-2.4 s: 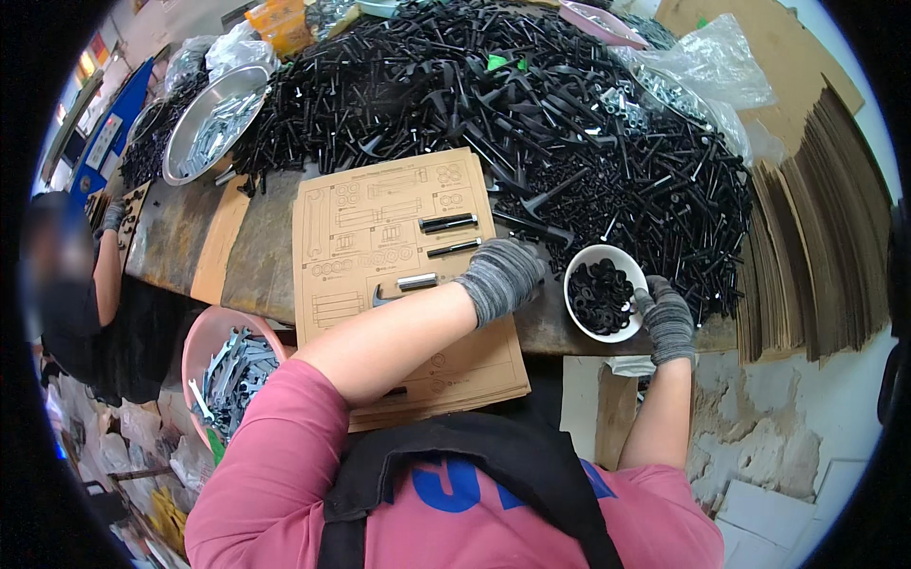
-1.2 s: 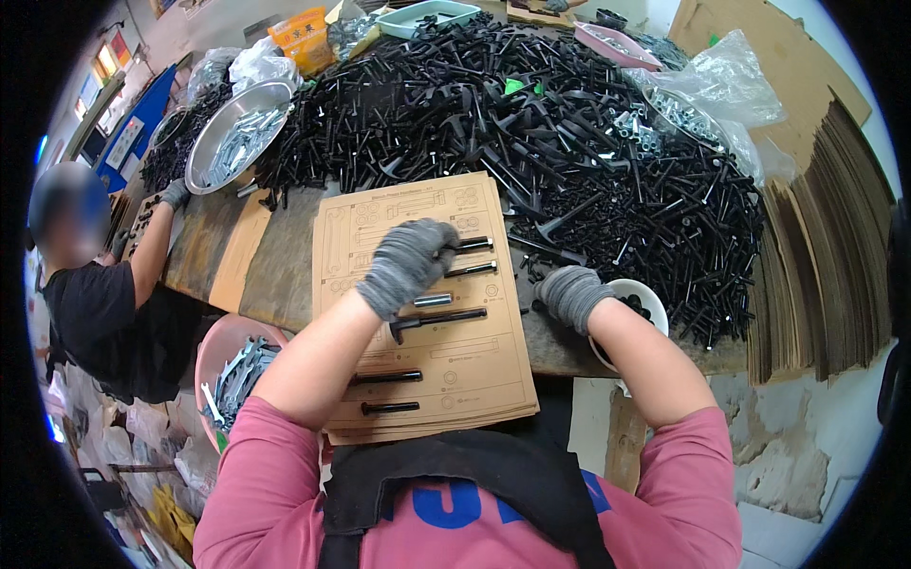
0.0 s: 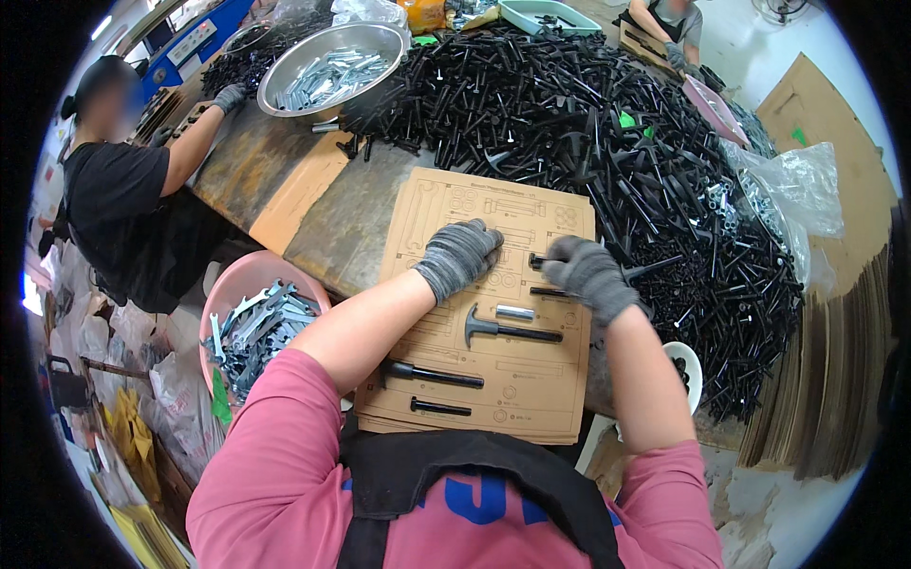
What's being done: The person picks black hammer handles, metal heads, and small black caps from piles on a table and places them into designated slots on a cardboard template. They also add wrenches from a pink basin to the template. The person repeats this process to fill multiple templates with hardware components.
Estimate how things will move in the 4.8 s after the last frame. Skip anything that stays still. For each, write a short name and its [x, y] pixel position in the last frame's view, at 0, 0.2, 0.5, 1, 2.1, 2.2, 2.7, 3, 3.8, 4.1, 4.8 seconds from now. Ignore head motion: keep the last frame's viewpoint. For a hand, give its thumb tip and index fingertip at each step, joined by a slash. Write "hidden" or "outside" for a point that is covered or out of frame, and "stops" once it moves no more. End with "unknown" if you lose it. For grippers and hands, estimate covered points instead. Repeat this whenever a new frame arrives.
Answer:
bunch of small black screws: hidden hidden hidden hidden hidden hidden hidden [619, 311] [437, 246] [442, 244] [451, 249]
left hand: [493, 252]/[491, 242] [482, 262]/[488, 247] [480, 264]/[484, 249] [491, 267]/[482, 255] [500, 260]/[503, 241] [506, 253]/[505, 231] [610, 312]/[606, 308] [604, 313]/[602, 309] [439, 245]/[432, 235] [444, 247]/[443, 234] [446, 263]/[446, 239]
right hand: [549, 266]/[551, 261] [502, 256]/[507, 250] [520, 252]/[505, 234] [521, 245]/[514, 238] [607, 268]/[608, 256] [631, 302]/[632, 293] [629, 328]/[627, 327] [626, 322]/[623, 321] [542, 269]/[537, 260] [468, 242]/[464, 234] [470, 244]/[466, 235]

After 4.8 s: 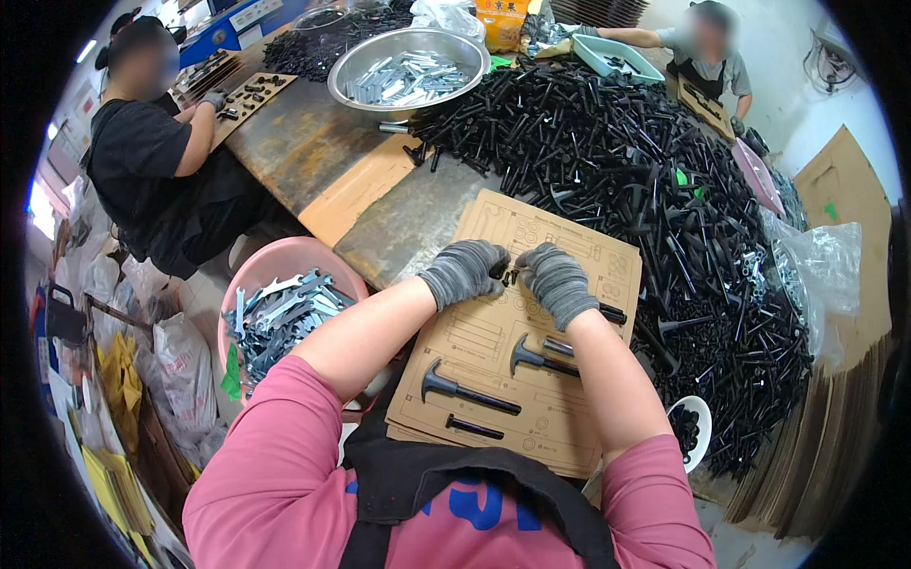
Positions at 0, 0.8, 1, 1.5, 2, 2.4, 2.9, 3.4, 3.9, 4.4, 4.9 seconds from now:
pair of black bolts: hidden hidden hidden hidden hidden hidden hidden [476, 166] [484, 161] [543, 223] [520, 242]
pair of black bolts: hidden hidden hidden hidden hidden hidden hidden hidden hidden [553, 223] [576, 264]
left hand: [499, 288]/[502, 265] [509, 205]/[497, 192] [519, 182]/[493, 180] [526, 190]/[497, 180] [515, 186]/[498, 182] [514, 191]/[501, 188] [500, 179]/[490, 171] [464, 167]/[474, 159] [478, 172]/[484, 164] [533, 234]/[528, 232] [509, 249]/[517, 231]
right hand: [524, 274]/[520, 263] [574, 249]/[574, 246] [569, 252]/[571, 249] [567, 253]/[569, 250] [566, 255]/[569, 250] [567, 255]/[571, 251] [571, 250]/[571, 248] [568, 254]/[570, 249] [566, 253]/[570, 250] [553, 245]/[557, 228] [587, 249]/[596, 245]

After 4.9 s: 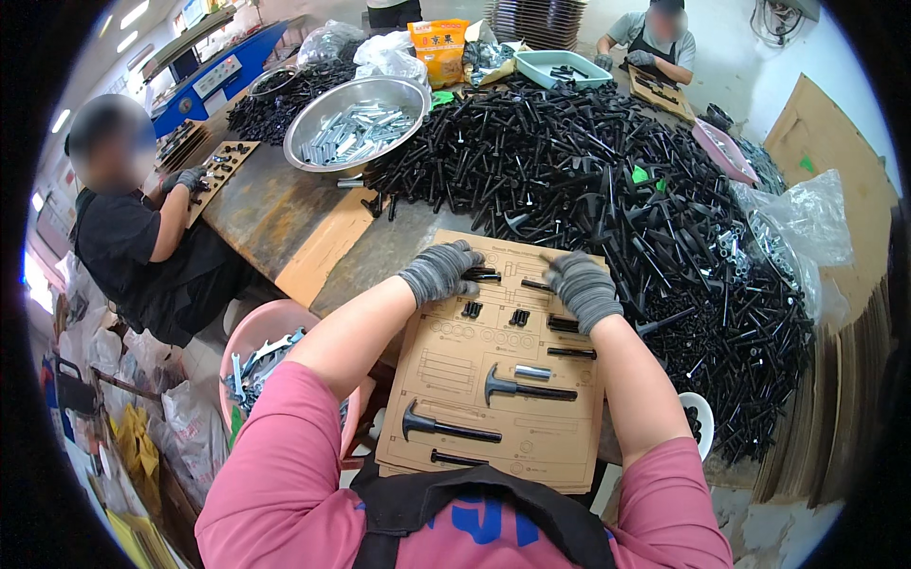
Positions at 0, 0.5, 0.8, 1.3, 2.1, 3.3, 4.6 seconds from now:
silver wrench: hidden hidden hidden hidden hidden [318, 357] [443, 278]
left hand: [474, 283]/[479, 264] [472, 286]/[483, 272] [475, 292]/[487, 279] [438, 270]/[447, 245] [338, 399]/[333, 393] [316, 316]/[323, 307] [451, 280]/[436, 271]
right hand: [549, 269]/[560, 262] [528, 297]/[528, 282] [543, 300]/[541, 281] [551, 291]/[549, 274] [522, 321]/[515, 306] [404, 357]/[397, 339] [602, 264]/[601, 258]

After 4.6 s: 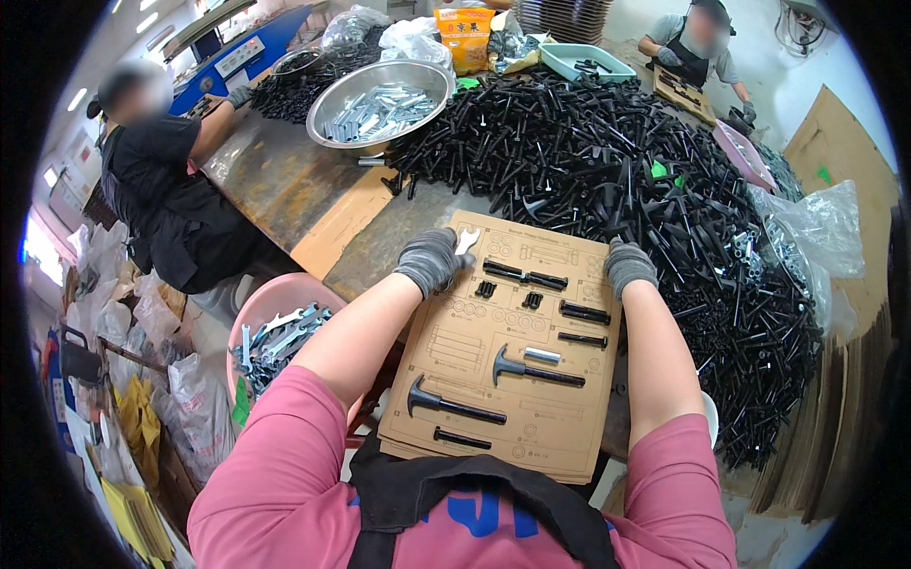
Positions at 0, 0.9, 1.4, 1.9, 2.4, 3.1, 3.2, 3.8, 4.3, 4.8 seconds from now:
bunch of black washers: hidden hidden [675, 420] [696, 405] [524, 235] [507, 238] [507, 239] [508, 246] stops
left hand: [466, 261]/[452, 251] [461, 256]/[447, 242] [452, 250]/[446, 241] [443, 236]/[440, 226] [519, 251]/[525, 230] [499, 230]/[493, 222] [495, 226]/[490, 219] [487, 236]/[491, 232] [490, 245]/[491, 240] [493, 247]/[494, 240]
right hand: [617, 255]/[616, 249] [705, 386]/[705, 376] [673, 423]/[679, 406] [697, 401]/[698, 391] [530, 240]/[524, 239] [513, 246]/[512, 242] [520, 244]/[516, 239] [533, 256]/[527, 245] [510, 257]/[533, 243] [526, 261]/[522, 240]

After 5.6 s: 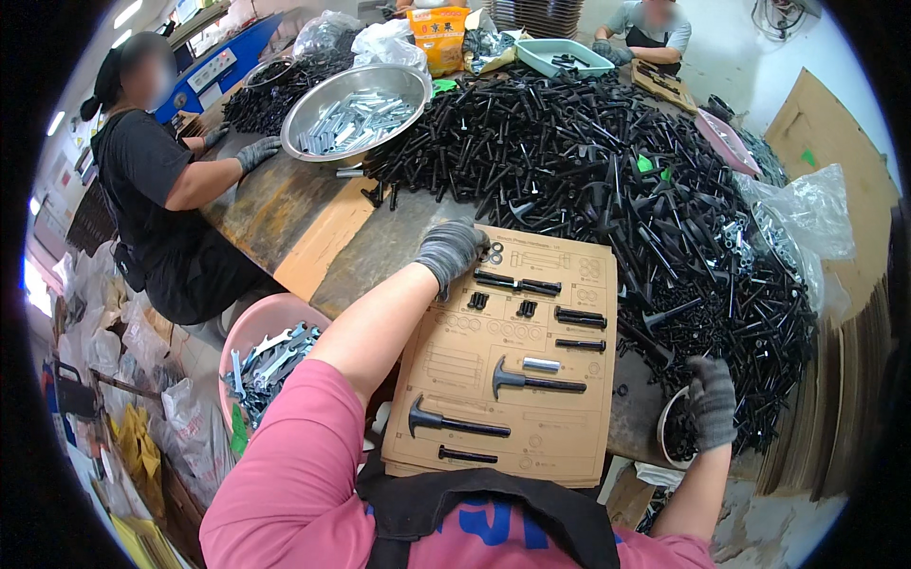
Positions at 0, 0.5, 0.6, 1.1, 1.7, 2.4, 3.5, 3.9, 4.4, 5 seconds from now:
printed cardboard template: [508, 350] [508, 350] [506, 351] [506, 350] [357, 314] [303, 305] [214, 216] stops
black hammer-shaped bolt: hidden hidden hidden hidden hidden hidden hidden hidden [614, 241] [623, 300]
left hand: [476, 249]/[483, 239] [388, 364]/[381, 338] [384, 417]/[377, 389] [386, 433]/[385, 417] [276, 385]/[296, 361] [252, 352]/[261, 330] [431, 329]/[424, 292] [517, 327]/[515, 289] [514, 326]/[513, 290] [513, 312]/[513, 281]
right hand: [696, 379]/[692, 361] [613, 390]/[614, 366] [603, 387]/[606, 362] [604, 382]/[598, 354] [480, 375]/[464, 346] [418, 359]/[407, 324] [620, 303]/[621, 292] [624, 269]/[634, 251] [612, 267]/[626, 248] [620, 290]/[606, 288]

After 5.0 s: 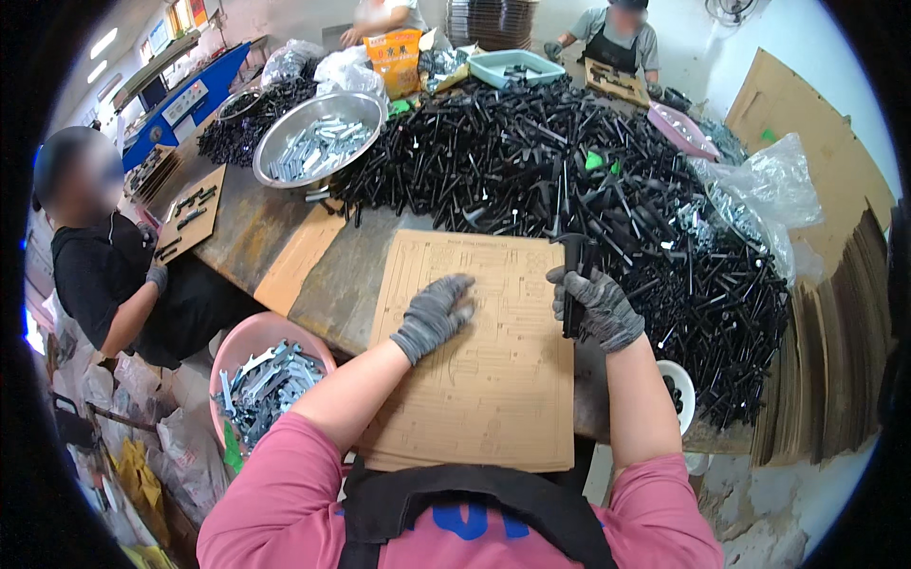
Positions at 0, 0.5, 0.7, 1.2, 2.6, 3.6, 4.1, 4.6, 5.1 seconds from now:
black hammer-shaped bolt: [571, 284] [488, 383] [489, 386] [493, 362] stops
black hammer-shaped bolt: [585, 287] [525, 330] [565, 324] [577, 349] [419, 409] stops
silver metal sleeve: hidden hidden hidden hidden hidden hidden [692, 221] [518, 332] [496, 348]
left hand: [472, 309]/[469, 280] [461, 356]/[465, 332] [471, 384]/[472, 363] [472, 368]/[470, 356] [384, 395]/[387, 366] [447, 324]/[441, 296] stops
right hand: [565, 274]/[554, 276] [502, 342]/[504, 333] [539, 327]/[540, 325] [568, 336]/[564, 344] [509, 397]/[510, 380] [695, 231]/[698, 236] [692, 225]/[699, 219] [522, 328]/[524, 320] [500, 351]/[496, 339]

